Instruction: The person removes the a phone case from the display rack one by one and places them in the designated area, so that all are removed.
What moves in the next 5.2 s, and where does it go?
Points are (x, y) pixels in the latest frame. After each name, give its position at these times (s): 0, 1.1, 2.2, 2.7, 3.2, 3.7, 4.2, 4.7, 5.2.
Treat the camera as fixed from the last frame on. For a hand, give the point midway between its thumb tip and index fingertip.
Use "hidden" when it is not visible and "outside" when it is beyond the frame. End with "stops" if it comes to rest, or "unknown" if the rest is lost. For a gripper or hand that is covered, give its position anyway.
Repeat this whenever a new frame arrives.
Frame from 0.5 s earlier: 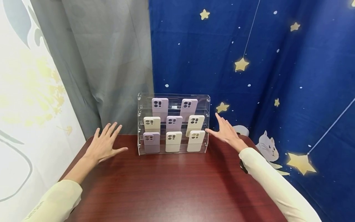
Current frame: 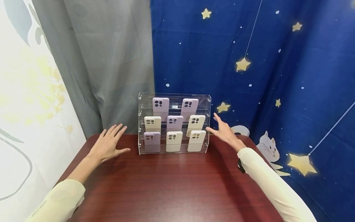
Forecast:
purple phone case: (153, 142) (153, 142) (153, 142) (153, 142) (153, 142) (153, 143) (152, 142) (150, 138) (145, 133)
left hand: (124, 139) (134, 141) (139, 138) (142, 137) (143, 136) (144, 136) (143, 136) (140, 130) (135, 123)

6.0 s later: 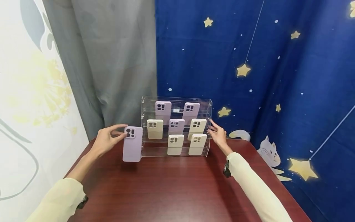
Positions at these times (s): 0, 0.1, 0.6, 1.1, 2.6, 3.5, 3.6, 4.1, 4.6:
purple phone case: (133, 144) (130, 147) (120, 162) (117, 168) (116, 174) (120, 174) stops
left hand: (123, 131) (121, 133) (113, 149) (111, 154) (111, 157) (121, 151) (123, 150) (131, 148) (137, 146)

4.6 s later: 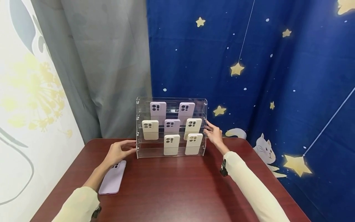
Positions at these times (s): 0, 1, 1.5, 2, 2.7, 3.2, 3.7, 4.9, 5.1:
cream phone case: (171, 145) (171, 145) (171, 145) (171, 145) (171, 145) (172, 145) (172, 144) (169, 140) (167, 138)
left hand: (133, 147) (143, 144) (148, 143) (154, 142) (161, 140) (164, 139) (164, 140) (160, 135) (158, 133)

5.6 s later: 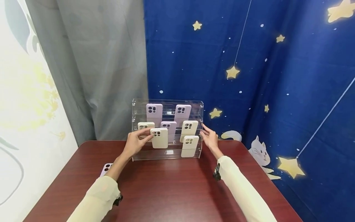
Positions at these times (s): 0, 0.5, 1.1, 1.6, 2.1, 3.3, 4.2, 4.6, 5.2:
cream phone case: (159, 138) (153, 138) (140, 146) (134, 156) (129, 165) (125, 172) (125, 177) stops
left hand: (150, 133) (142, 132) (130, 136) (124, 144) (121, 152) (117, 157) (118, 162) stops

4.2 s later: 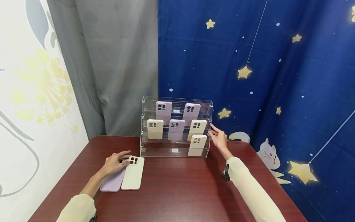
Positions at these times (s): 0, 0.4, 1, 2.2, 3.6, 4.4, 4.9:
left hand: (126, 157) (127, 157) (127, 158) (130, 149) (138, 130) stops
right hand: (207, 127) (207, 127) (207, 127) (209, 130) (203, 138) (202, 138) (200, 137)

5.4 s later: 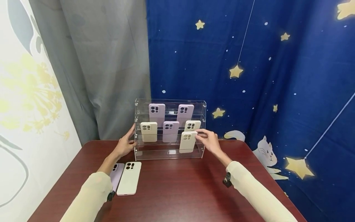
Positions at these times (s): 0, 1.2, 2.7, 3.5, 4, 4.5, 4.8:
cream phone case: (188, 142) (175, 145) (151, 174) (147, 178) stops
right hand: (192, 134) (179, 131) (155, 159) (152, 165) (151, 165) (152, 164) (154, 162)

